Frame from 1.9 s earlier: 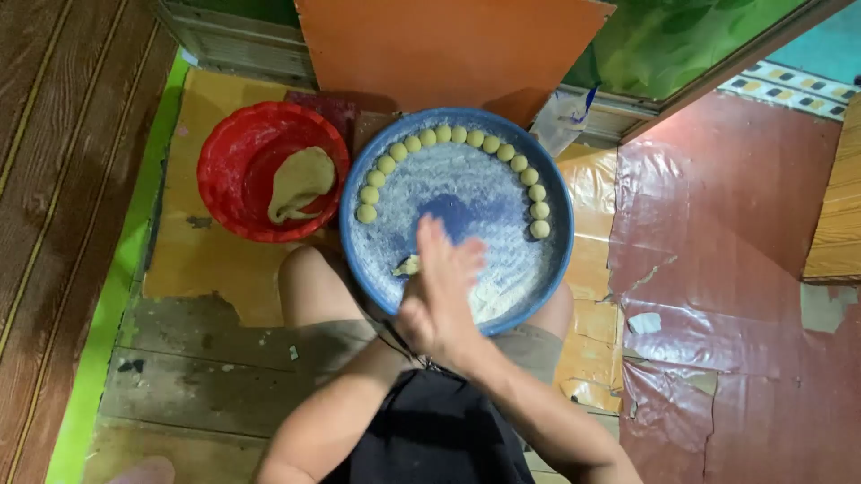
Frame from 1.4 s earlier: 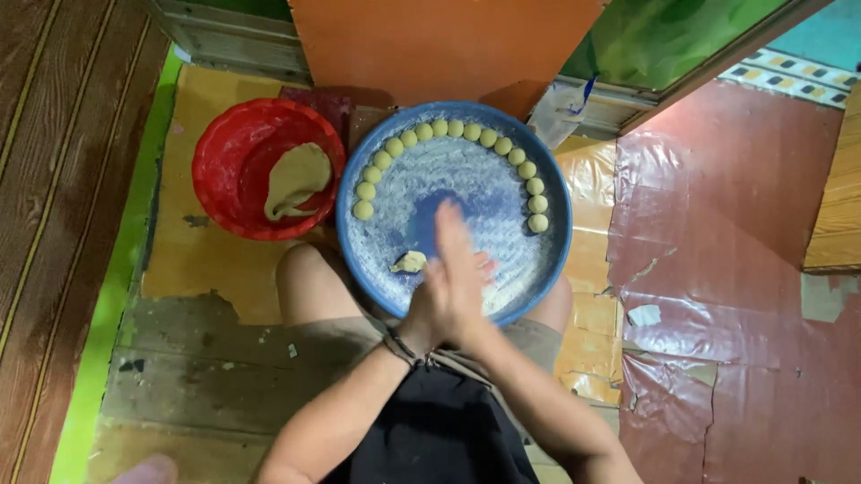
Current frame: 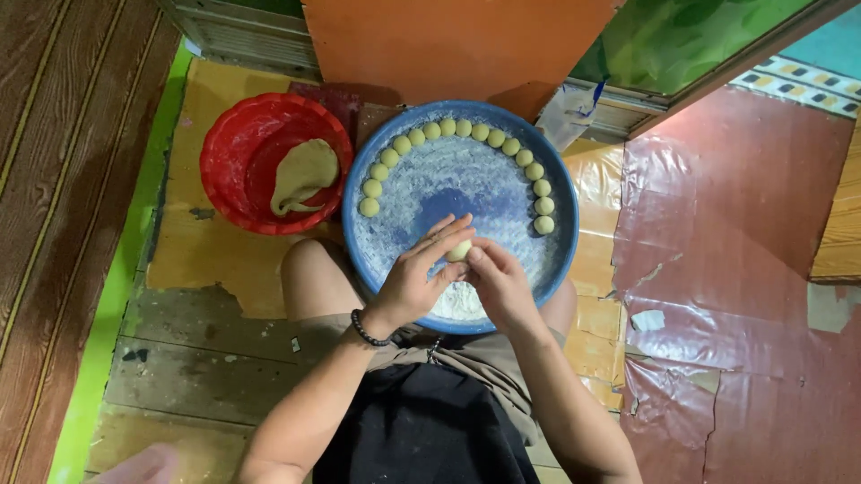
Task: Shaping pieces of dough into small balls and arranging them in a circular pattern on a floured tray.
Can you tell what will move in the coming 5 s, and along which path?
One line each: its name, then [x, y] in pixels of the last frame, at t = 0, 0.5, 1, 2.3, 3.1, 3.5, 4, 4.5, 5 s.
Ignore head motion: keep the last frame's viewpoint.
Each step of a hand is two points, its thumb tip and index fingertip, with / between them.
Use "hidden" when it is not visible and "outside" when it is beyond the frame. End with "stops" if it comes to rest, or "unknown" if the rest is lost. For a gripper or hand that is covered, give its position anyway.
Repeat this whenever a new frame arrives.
left hand: [470, 265]/[478, 229] [453, 257]/[453, 243] [456, 265]/[468, 245] [428, 247]/[430, 230] [458, 260]/[455, 244] [451, 259]/[449, 243] [439, 248]/[441, 239] [429, 241]/[429, 232] [416, 236]/[416, 224]
right hand: [474, 251]/[461, 237] [458, 265]/[458, 238] [457, 259]/[459, 250] [487, 253]/[487, 237] [461, 262]/[461, 246] [470, 262]/[470, 247] [482, 252]/[483, 242] [500, 247]/[500, 237] [509, 246]/[507, 236]

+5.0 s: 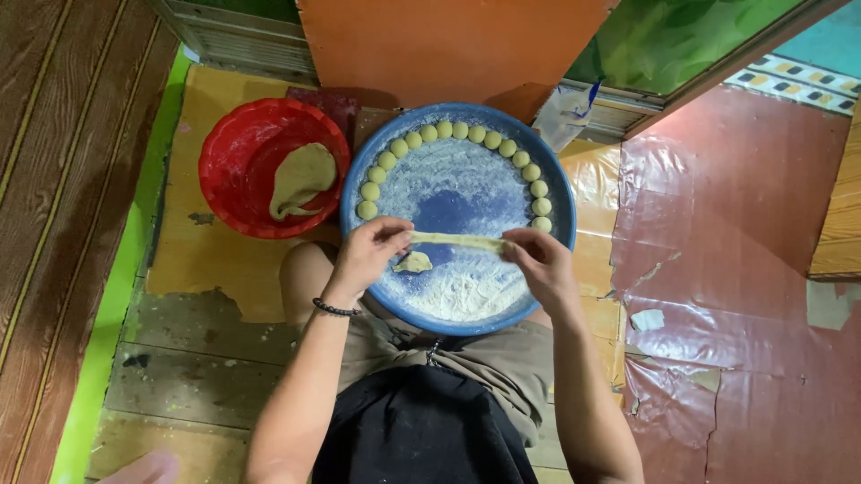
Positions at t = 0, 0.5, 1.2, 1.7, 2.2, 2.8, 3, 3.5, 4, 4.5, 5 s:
left hand: [413, 236]/[413, 224] [416, 238]/[419, 220] [451, 245]/[458, 232] [445, 255]/[444, 238] [442, 251]/[442, 236] [419, 243]/[417, 225] [415, 237]/[415, 220] [448, 249]/[460, 227] [458, 255]/[455, 245] [459, 260]/[459, 229] [451, 246]/[449, 235]
right hand: [506, 244]/[504, 234] [501, 239]/[497, 229] [472, 246]/[462, 236] [476, 248]/[475, 233] [471, 252]/[469, 241] [494, 247]/[493, 235] [497, 241]/[497, 231] [449, 247]/[458, 226] [478, 231]/[473, 221] [463, 245]/[463, 233] [462, 247]/[461, 232]

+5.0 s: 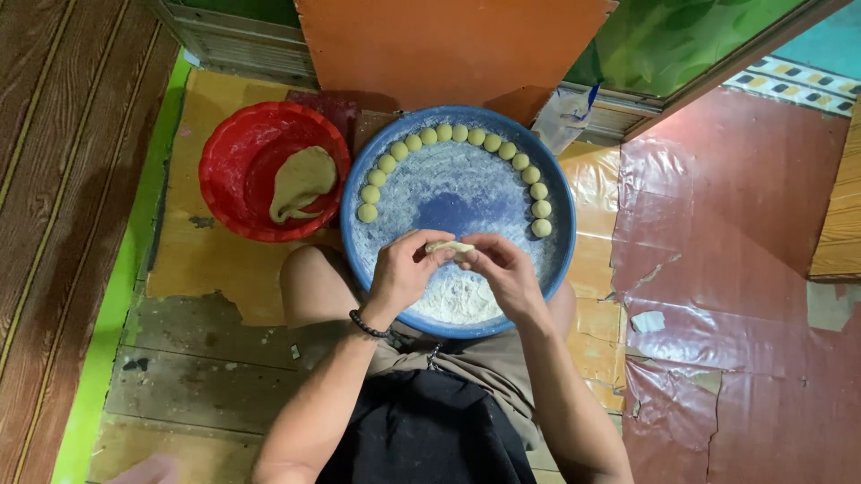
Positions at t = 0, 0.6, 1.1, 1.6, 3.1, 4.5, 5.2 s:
left hand: [452, 250]/[451, 239] [444, 248]/[444, 234] [432, 248]/[432, 234] [414, 240]/[415, 225] [433, 233]/[439, 225] [455, 259]/[454, 230] [452, 247]/[454, 242]
right hand: [463, 251]/[463, 236] [472, 248]/[472, 231] [491, 243]/[489, 232] [507, 238]/[503, 223] [479, 239]/[474, 223] [462, 251]/[468, 220] [459, 262]/[457, 233]

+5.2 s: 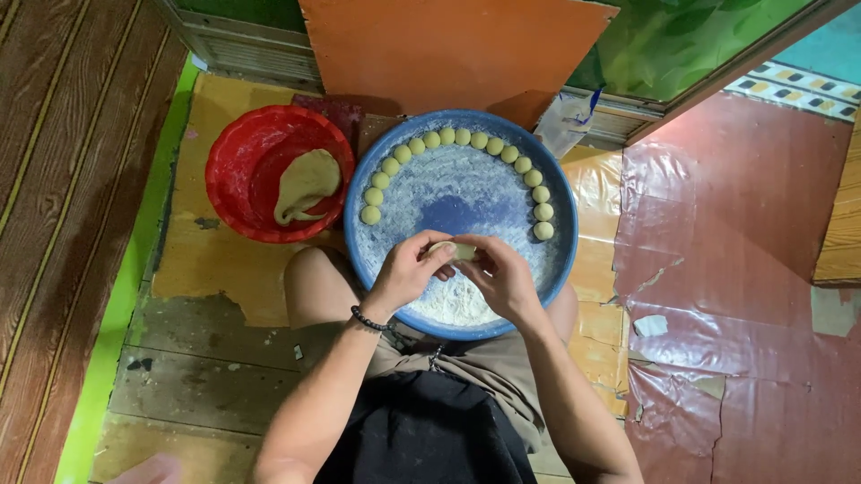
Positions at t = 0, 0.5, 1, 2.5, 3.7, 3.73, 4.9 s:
left hand: [454, 248]/[455, 243] [455, 255]/[454, 242] [441, 253]/[444, 236] [435, 242]/[437, 224] [459, 254]/[457, 218] [459, 257]/[458, 221] [434, 243]/[435, 227]
right hand: [461, 263]/[459, 235] [467, 254]/[469, 232] [491, 242]/[491, 228] [478, 244]/[481, 234] [460, 250]/[465, 224] [460, 250]/[464, 226] [498, 241]/[497, 225]

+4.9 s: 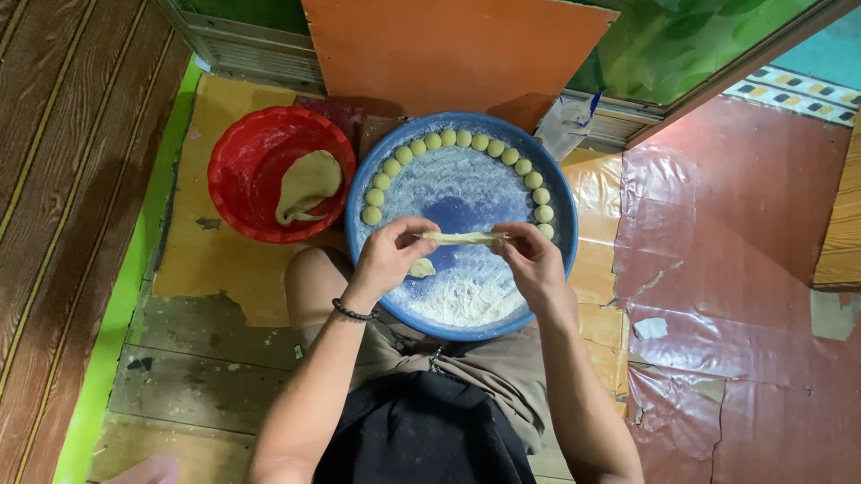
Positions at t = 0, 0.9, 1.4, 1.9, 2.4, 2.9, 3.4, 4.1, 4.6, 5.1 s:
left hand: [435, 245]/[436, 230] [403, 227]/[401, 212] [400, 230]/[401, 217] [450, 252]/[456, 211] [462, 242]/[458, 224] [457, 255]/[456, 227] [449, 251]/[448, 235] [427, 241]/[425, 227] [417, 238]/[417, 217] [407, 235]/[407, 219]
right hand: [498, 243]/[498, 227] [514, 242]/[518, 232] [521, 241]/[522, 230] [463, 238]/[467, 222] [478, 237]/[479, 224] [462, 253]/[467, 233] [473, 244]/[476, 231] [499, 239]/[499, 226] [502, 239]/[508, 221] [516, 234]/[520, 225]

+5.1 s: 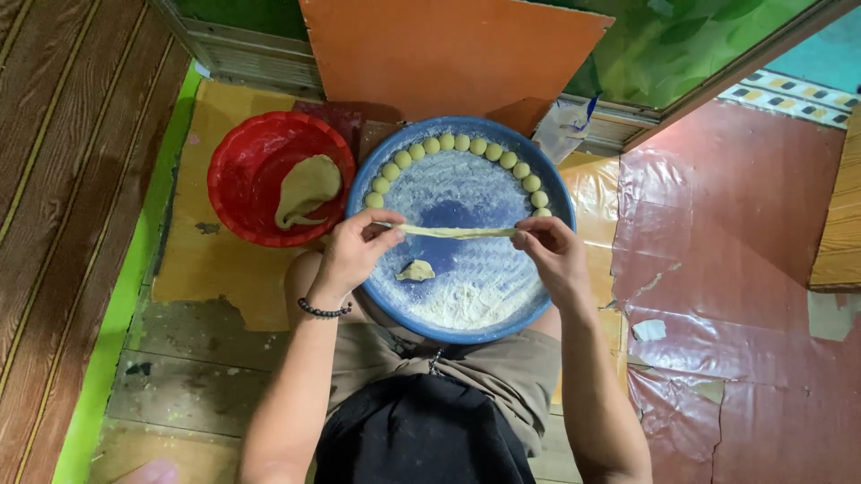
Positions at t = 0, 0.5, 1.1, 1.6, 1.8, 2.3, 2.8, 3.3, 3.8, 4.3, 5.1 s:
left hand: [407, 234]/[407, 219] [379, 232]/[381, 216] [441, 241]/[464, 214] [468, 251]/[460, 242] [458, 231]/[454, 219] [453, 230]/[455, 210] [464, 256]/[460, 225] [446, 244]/[449, 235] [439, 247]/[442, 233] [425, 239]/[424, 229] [407, 233]/[407, 219]
right hand: [515, 234]/[520, 225] [530, 233]/[535, 222] [456, 233]/[464, 213] [493, 224]/[489, 212] [493, 225]/[504, 220] [458, 248]/[464, 221] [463, 249]/[472, 225] [472, 251]/[476, 234] [482, 243]/[486, 229] [499, 243]/[499, 229] [507, 242]/[506, 230]

